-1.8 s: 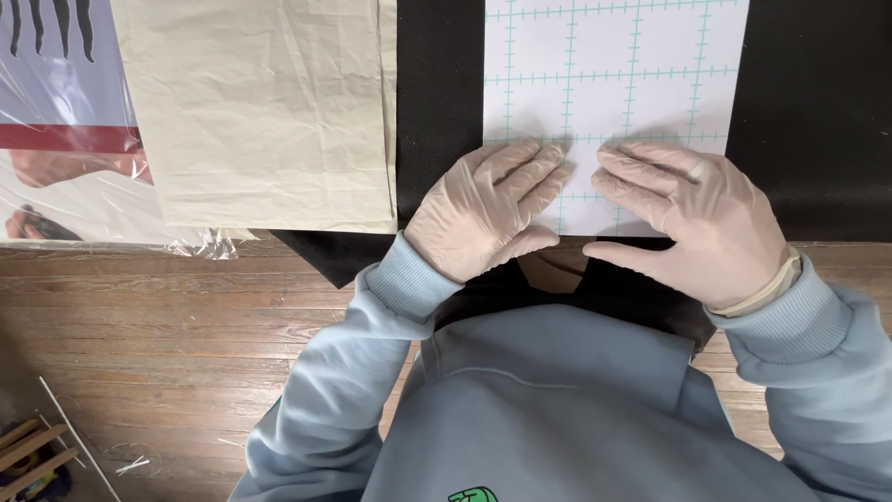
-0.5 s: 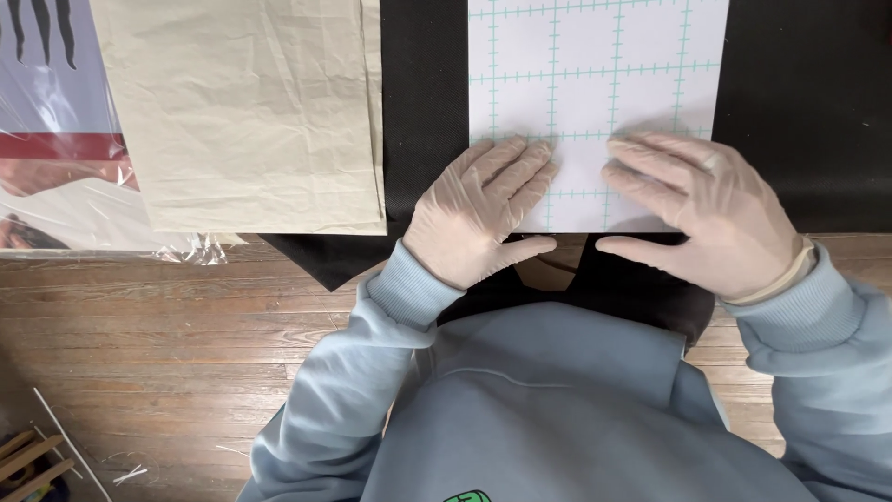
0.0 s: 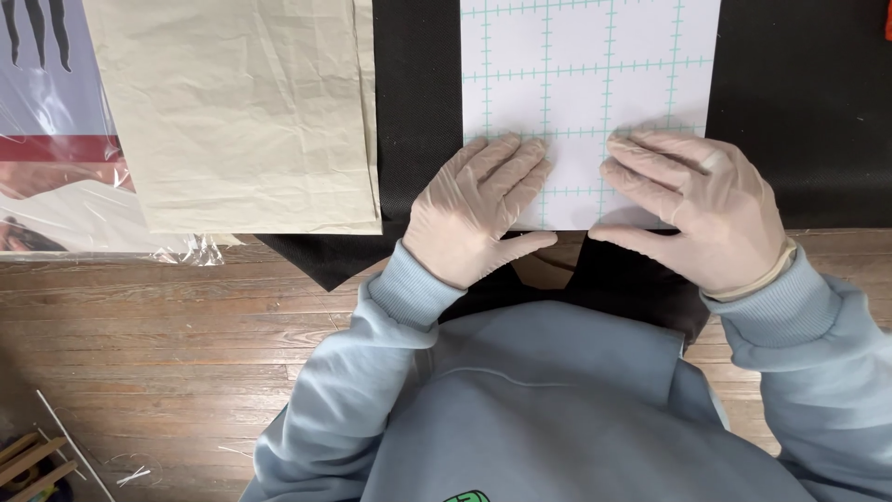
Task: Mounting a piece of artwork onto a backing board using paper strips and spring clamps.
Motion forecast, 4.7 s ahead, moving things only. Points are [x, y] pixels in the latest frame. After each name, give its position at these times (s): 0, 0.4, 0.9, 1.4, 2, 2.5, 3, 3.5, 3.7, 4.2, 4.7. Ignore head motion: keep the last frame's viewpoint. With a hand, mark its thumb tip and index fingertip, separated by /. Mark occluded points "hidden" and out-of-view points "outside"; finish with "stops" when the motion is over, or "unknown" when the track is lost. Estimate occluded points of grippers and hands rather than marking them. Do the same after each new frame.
white backing board with green grid liner: [587, 63] [587, 62] [590, 61] [592, 63] [589, 61] [581, 57] [582, 57] [580, 55] [574, 55] [582, 42] [583, 42]
left hand: [558, 235]/[543, 154] [555, 234]/[543, 155] [555, 236]/[546, 157] [556, 233]/[546, 158] [562, 239]/[539, 158] [636, 236]/[628, 148] [640, 240]/[627, 151] [636, 237]/[629, 151] [632, 235]/[623, 154] [657, 232]/[665, 141] [660, 227]/[662, 141]
right hand: [597, 230]/[614, 165] [621, 232]/[631, 164] [627, 240]/[634, 162] [644, 240]/[636, 169] [643, 240]/[641, 165] [652, 233]/[655, 159] [660, 236]/[652, 165] [654, 236]/[647, 167] [658, 225]/[647, 169] [643, 274]/[697, 204] [673, 271]/[724, 217]

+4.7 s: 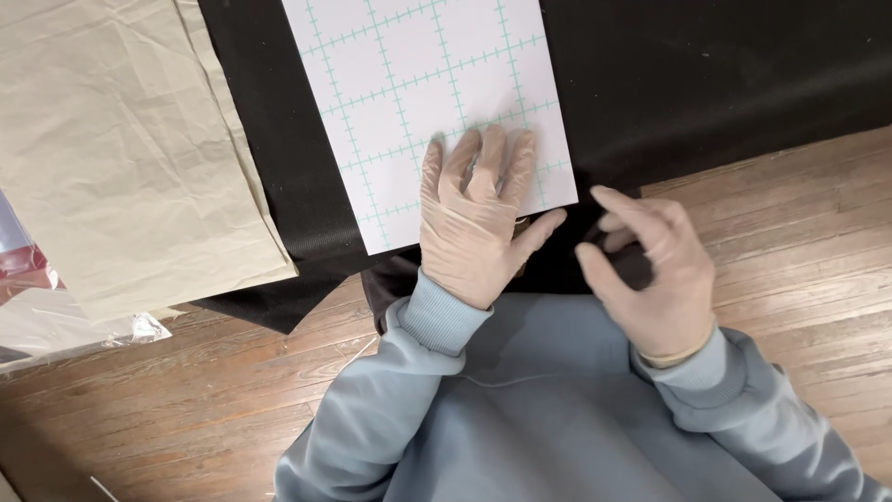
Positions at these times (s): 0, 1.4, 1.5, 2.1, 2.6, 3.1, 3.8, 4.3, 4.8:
white backing board with green grid liner: [425, 66] [437, 71] [442, 74] [438, 72] [436, 73] [436, 73] [434, 76] [440, 72] [427, 34]
left hand: [561, 213]/[526, 136] [491, 236]/[467, 171] [493, 235]/[466, 175] [527, 220]/[471, 175] [525, 214]/[472, 174] [483, 244]/[455, 181] [472, 235]/[425, 192] [476, 236]/[432, 195] [468, 220]/[441, 181]
right hand: [578, 254]/[599, 194] [573, 196]/[566, 178] [579, 195]/[575, 184] [572, 184]/[573, 174] [543, 230]/[535, 188] [534, 215]/[532, 198] [532, 202]/[533, 191] [541, 198]/[542, 189] [588, 165]/[590, 170]

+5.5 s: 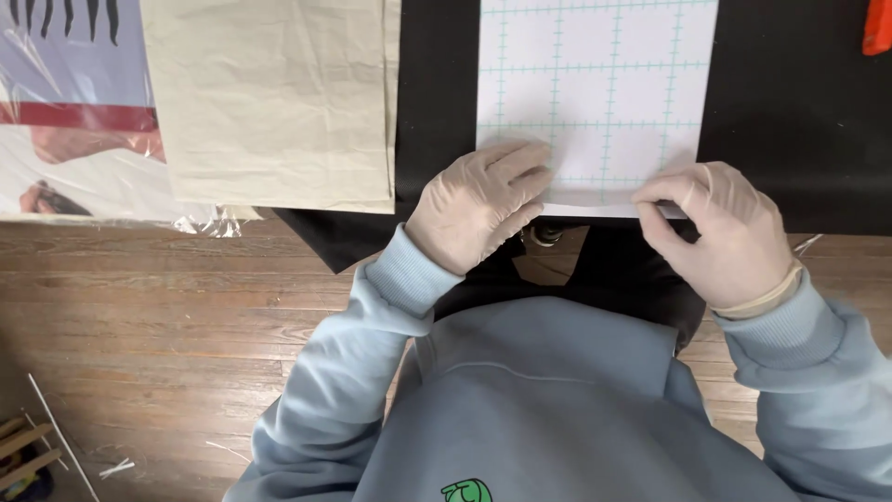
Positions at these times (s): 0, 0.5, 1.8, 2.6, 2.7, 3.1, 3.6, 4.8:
left hand: [520, 201]/[538, 164] [533, 192]/[538, 169] [527, 196]/[536, 168] [543, 221]/[555, 190] [551, 238]/[570, 199] [553, 244]/[565, 191] [541, 223]/[566, 186] [541, 210]/[568, 183]
right hand: [646, 204]/[650, 195] [583, 290]/[593, 241] [568, 275]/[597, 201] [564, 269]/[582, 197] [566, 267]/[582, 195] [578, 259]/[585, 198] [613, 222]/[591, 196] [617, 224]/[597, 197]

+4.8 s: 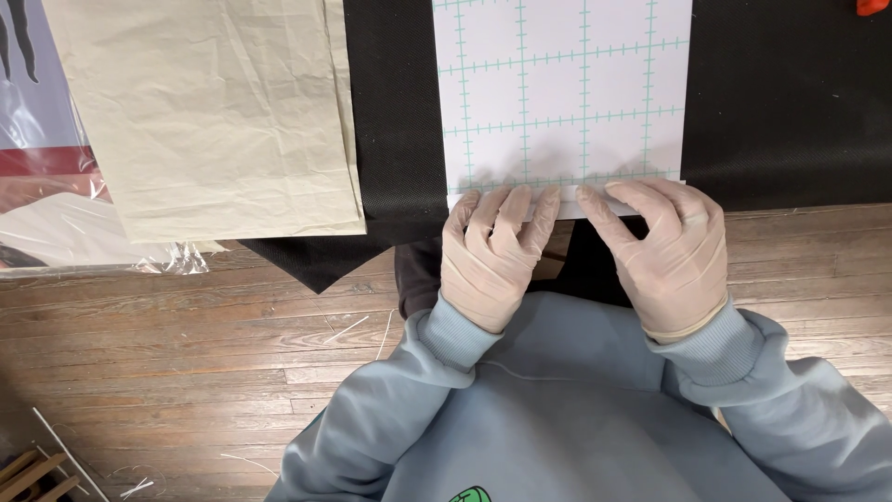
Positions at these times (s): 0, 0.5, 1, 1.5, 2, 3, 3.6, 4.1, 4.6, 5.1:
left hand: [526, 207]/[551, 180] [522, 209]/[552, 179] [520, 211]/[550, 181] [520, 216]/[544, 183] [507, 201]/[523, 191] [519, 209]/[505, 192] [518, 206]/[500, 189] [521, 210]/[498, 185] [515, 217]/[498, 147] [500, 223]/[485, 131]
right hand: [608, 215]/[584, 191] [613, 216]/[588, 192] [619, 216]/[590, 189] [620, 215]/[595, 192] [619, 213]/[623, 192] [645, 210]/[647, 194] [605, 209]/[591, 192] [558, 222]/[532, 198] [538, 245]/[501, 204] [522, 235]/[486, 204]

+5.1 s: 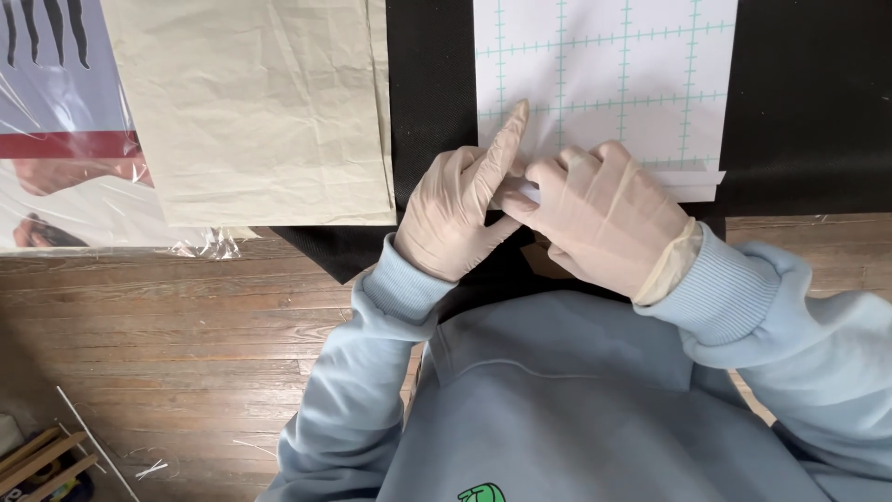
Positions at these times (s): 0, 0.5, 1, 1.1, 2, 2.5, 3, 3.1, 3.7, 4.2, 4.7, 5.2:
white backing board with green grid liner: [604, 33] [598, 37] [599, 40] [598, 41] [601, 37] [601, 38] [594, 7] [600, 13] outside [626, 88] [622, 132] [622, 132]
left hand: [526, 216]/[522, 118] [523, 212]/[523, 126] [513, 217]/[528, 133] [513, 218]/[527, 133] [515, 216]/[529, 138] [522, 215]/[532, 135] [494, 95]/[449, 42] [492, 93]/[453, 40] [735, 302]/[749, 225] [573, 382]/[588, 318] [396, 316]/[413, 323] [451, 319]/[459, 313]
right hand: [549, 228]/[514, 194] [555, 240]/[521, 197] [654, 234]/[628, 191] [674, 233]/[651, 192] [727, 220]/[738, 176] [693, 218]/[705, 154] [696, 76]/outside [723, 56]/outside outside [496, 92]/[502, 113] outside outside

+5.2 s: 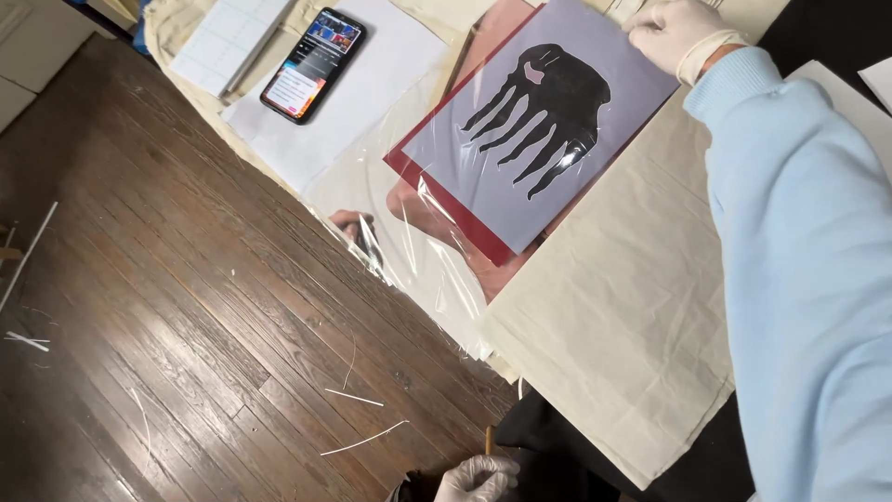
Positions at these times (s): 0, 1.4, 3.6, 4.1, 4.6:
lavender artwork with black jellyfish figure: [541, 117] [558, 106] hidden outside outside
left hand: [503, 472]/[509, 470] [494, 471]/[499, 468] outside outside outside
right hand: [640, 29]/[635, 25] [640, 48]/[663, 33] outside unknown

